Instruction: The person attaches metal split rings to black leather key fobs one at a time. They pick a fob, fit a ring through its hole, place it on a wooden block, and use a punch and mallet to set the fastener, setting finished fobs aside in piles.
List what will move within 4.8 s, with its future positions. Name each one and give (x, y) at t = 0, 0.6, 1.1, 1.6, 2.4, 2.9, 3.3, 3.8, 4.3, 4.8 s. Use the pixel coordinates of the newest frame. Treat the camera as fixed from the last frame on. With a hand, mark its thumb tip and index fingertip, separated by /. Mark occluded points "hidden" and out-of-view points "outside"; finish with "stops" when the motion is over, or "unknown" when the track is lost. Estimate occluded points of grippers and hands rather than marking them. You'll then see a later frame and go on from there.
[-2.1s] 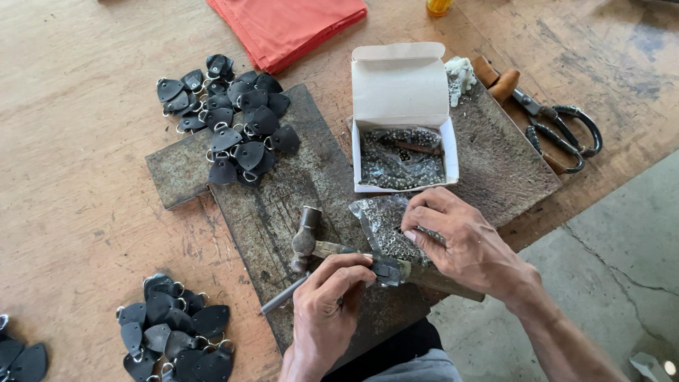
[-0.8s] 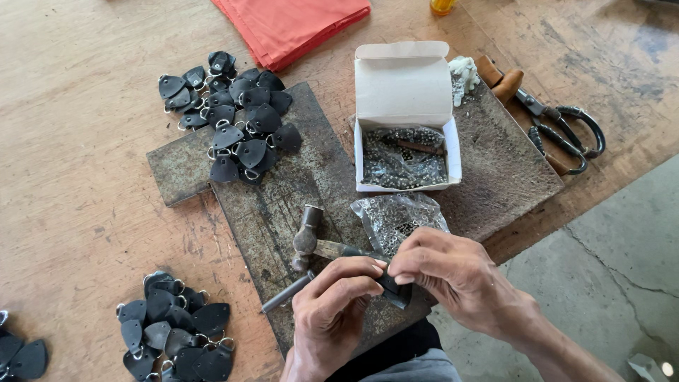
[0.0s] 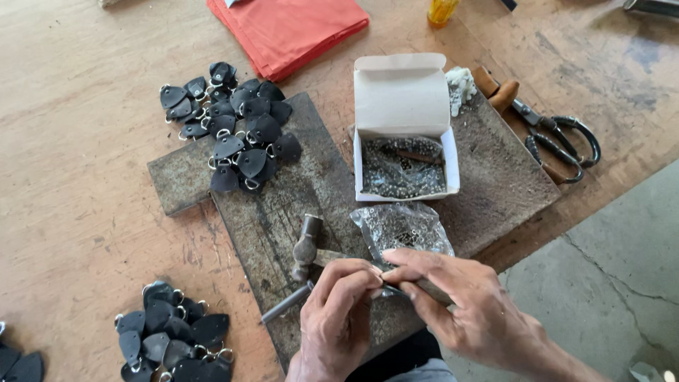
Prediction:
black leather key fob with ring: (388, 286) (378, 244) (376, 237) (375, 233) (364, 257) (359, 264) (352, 277) (364, 306) (353, 333) (329, 346)
steel rod punch: (286, 303) (286, 303) (286, 303) (286, 303) (286, 303) (286, 303) (286, 303) (286, 303) (286, 303) (296, 292)
left hand: (374, 286)/(377, 274) (371, 264)/(365, 247) (370, 256)/(363, 238) (371, 249)/(366, 234) (372, 263)/(353, 240) (371, 274)/(350, 250) (367, 288)/(345, 263) (379, 315)/(352, 287) (367, 333)/(350, 339) (298, 297)/(293, 287)
right hand: (406, 291)/(394, 252) (414, 168)/(407, 167) (414, 168)/(412, 172) (413, 162)/(407, 160) (386, 255)/(381, 248) (381, 263)/(378, 256) (379, 275)/(377, 270) (390, 299)/(393, 286) (383, 326)/(379, 309) (357, 317)/(331, 305)

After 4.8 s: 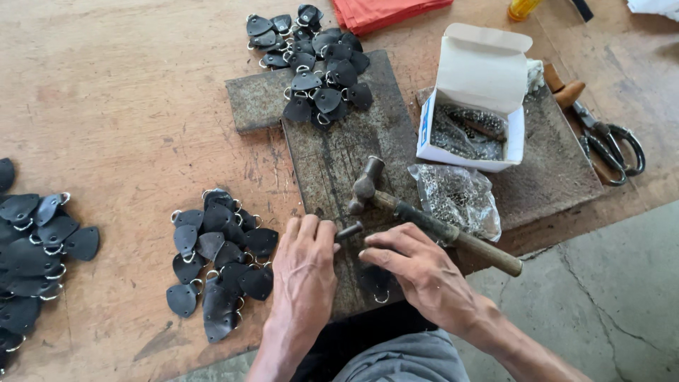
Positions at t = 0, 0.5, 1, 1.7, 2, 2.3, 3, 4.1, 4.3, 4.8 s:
black leather key fob with ring: (378, 280) (378, 287) (375, 291) (378, 300) (378, 300) (378, 300) (378, 300) (393, 278) (396, 274) (383, 267)
ball-peen hammer with wooden handle: (426, 222) (426, 222) (426, 222) (426, 222) (433, 215) (474, 277) (471, 286) (430, 222) stops
steel rod punch: (342, 235) (354, 267) (358, 277) (376, 290) (378, 286) (382, 284) (375, 279) (357, 237) (359, 231) (351, 234)
left hand: (334, 245)/(333, 234) (369, 275)/(366, 263) (366, 283)/(360, 272) (373, 291)/(375, 271) (370, 287)/(376, 268) (380, 278)/(379, 264) (373, 276)/(373, 265) (355, 246)/(349, 236) (357, 243)/(351, 228) (374, 280)/(374, 245)
right hand: (390, 272)/(369, 255) (384, 307)/(382, 293) (382, 307)/(379, 302) (399, 240)/(409, 206) (394, 195)/(404, 186) (467, 275)/(453, 262) (458, 290)/(444, 235) (379, 300)/(384, 287) (410, 279)/(414, 279) (398, 277)/(404, 264)

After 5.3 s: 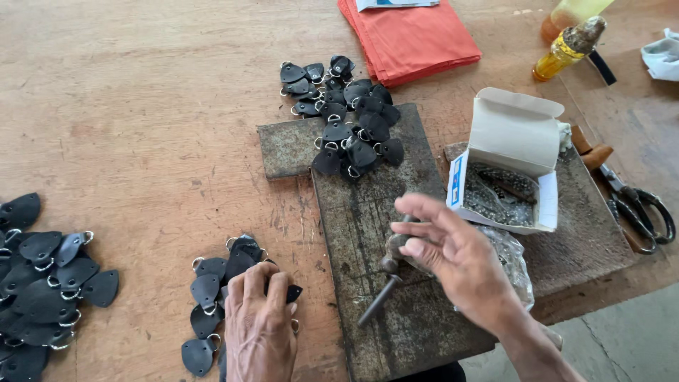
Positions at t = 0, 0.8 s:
black leather key fob with ring: (286, 293) (409, 311)
left hand: (287, 308)/(287, 274) (394, 328)/(395, 290)
right hand: (413, 246)/(402, 203) (484, 270)/(481, 264)

